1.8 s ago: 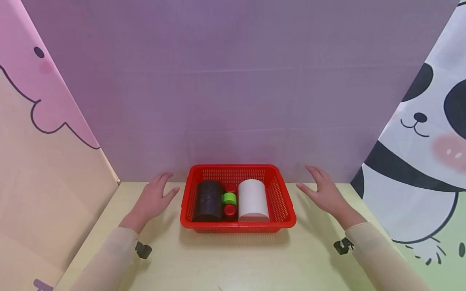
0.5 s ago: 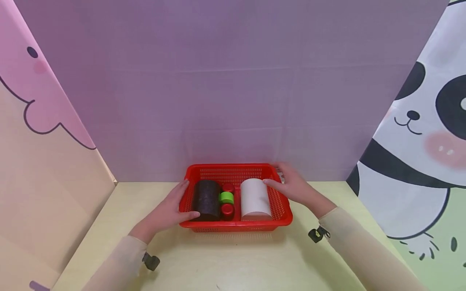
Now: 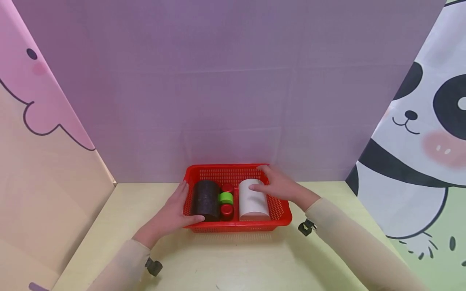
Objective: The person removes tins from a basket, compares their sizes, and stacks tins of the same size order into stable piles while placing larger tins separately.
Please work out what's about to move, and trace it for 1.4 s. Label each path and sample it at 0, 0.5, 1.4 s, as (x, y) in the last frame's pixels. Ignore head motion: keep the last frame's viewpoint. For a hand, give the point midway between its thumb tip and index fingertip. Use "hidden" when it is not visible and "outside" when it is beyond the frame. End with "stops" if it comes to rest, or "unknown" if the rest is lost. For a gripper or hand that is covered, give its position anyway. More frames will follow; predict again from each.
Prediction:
right hand: (262, 177) (253, 180) (250, 186)

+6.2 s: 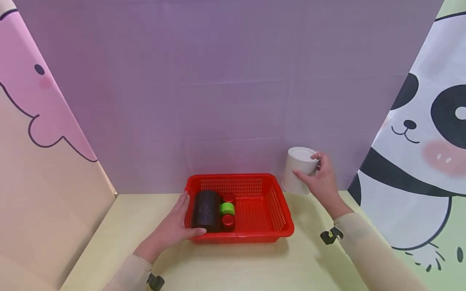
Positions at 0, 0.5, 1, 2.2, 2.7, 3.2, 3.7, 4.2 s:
large white tin: (299, 171) (295, 177) (292, 183) stops
right hand: (310, 164) (304, 171) (301, 177) (300, 184) (301, 182) (290, 173) (253, 196) (244, 205)

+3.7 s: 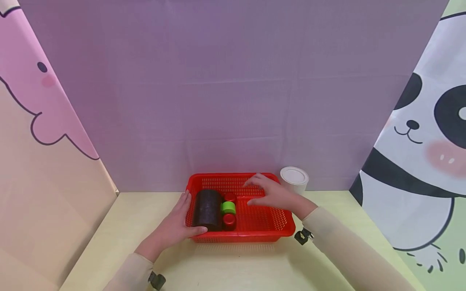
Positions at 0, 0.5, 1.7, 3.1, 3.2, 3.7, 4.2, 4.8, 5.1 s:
small red tin: (229, 221) (229, 221) (229, 221) (229, 221) (230, 220) (233, 210) (239, 198) (254, 188) (260, 189)
right hand: (254, 195) (245, 205) (237, 212) (238, 220) (238, 219) (243, 210) (248, 199) (262, 187) (268, 187)

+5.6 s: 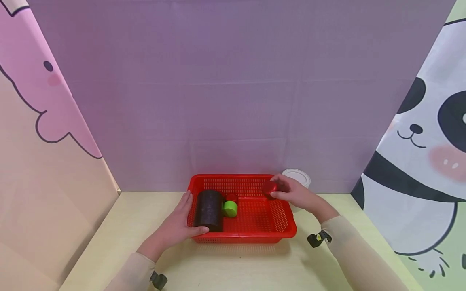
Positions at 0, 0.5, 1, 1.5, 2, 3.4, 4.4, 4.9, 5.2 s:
small red tin: (270, 189) (285, 187) (295, 192) (302, 196) (307, 200) (306, 210) (300, 214) stops
right hand: (277, 188) (289, 185) (299, 189) (305, 192) (309, 197) (309, 207) (305, 213) stops

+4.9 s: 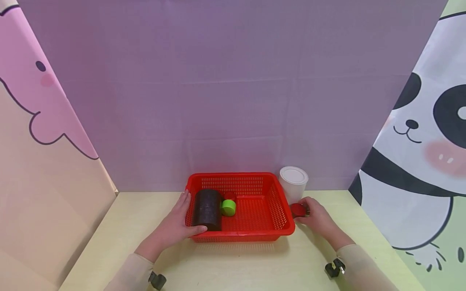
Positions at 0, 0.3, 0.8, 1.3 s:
right hand: (302, 209) (303, 209) (305, 195) (283, 190)

